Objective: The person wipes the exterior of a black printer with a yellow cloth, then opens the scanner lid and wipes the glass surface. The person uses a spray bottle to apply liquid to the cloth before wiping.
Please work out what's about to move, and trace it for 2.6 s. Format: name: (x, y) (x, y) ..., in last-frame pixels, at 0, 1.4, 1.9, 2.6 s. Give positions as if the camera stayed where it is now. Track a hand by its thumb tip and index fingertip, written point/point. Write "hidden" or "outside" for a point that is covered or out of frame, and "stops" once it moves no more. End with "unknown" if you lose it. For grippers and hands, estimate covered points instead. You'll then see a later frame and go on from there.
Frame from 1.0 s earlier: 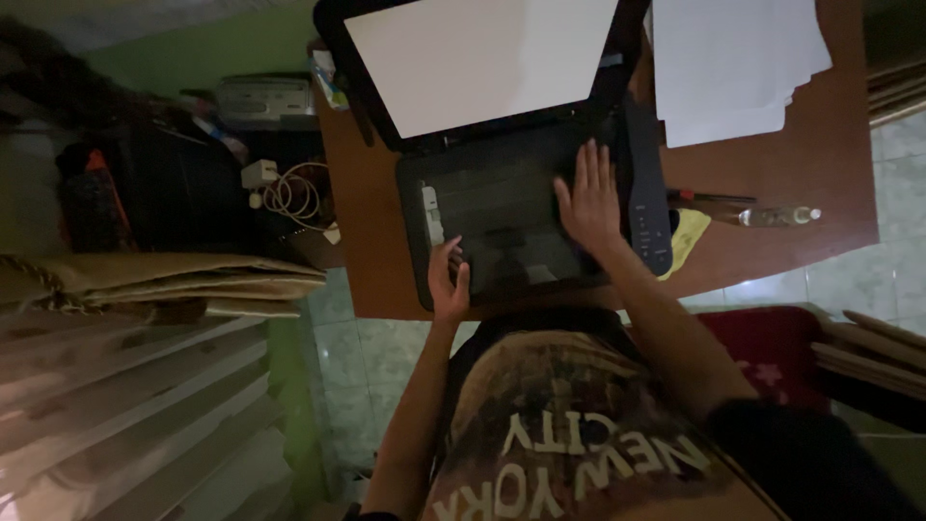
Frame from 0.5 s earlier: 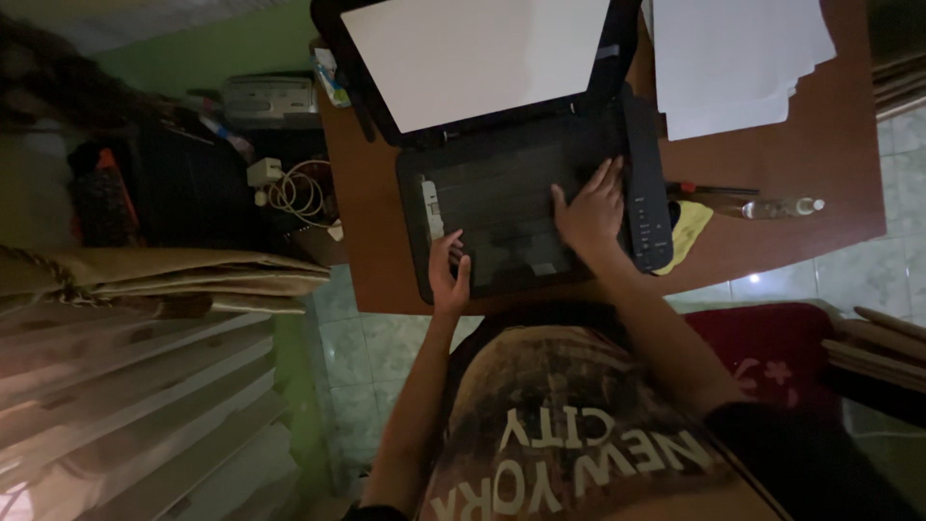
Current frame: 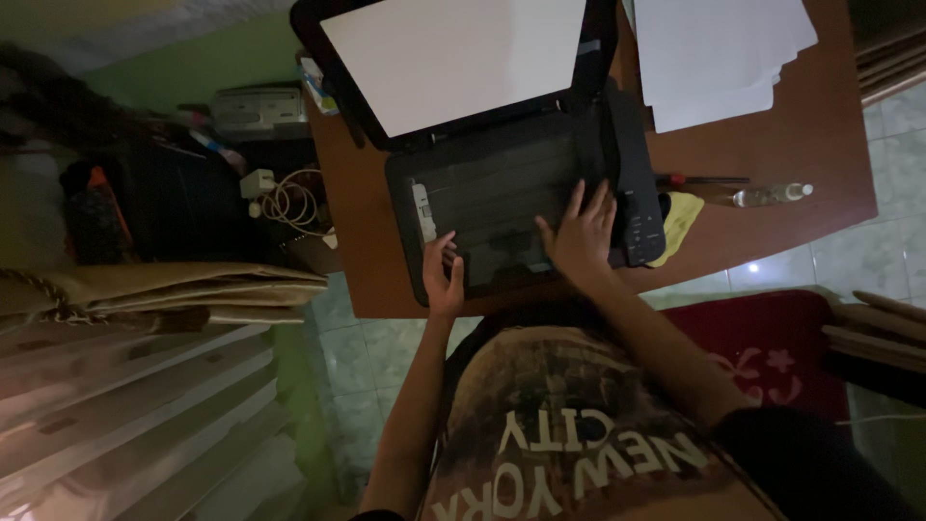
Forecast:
black wiping cloth: (586, 217) (603, 266) (509, 258) (455, 214)
left hand: (459, 256)/(454, 235) (458, 261)/(455, 241) (424, 299)/(425, 276) (406, 318)/(407, 297)
right hand: (540, 219)/(584, 180) (581, 303)/(593, 259) (502, 311)/(481, 280) (429, 258)/(418, 227)

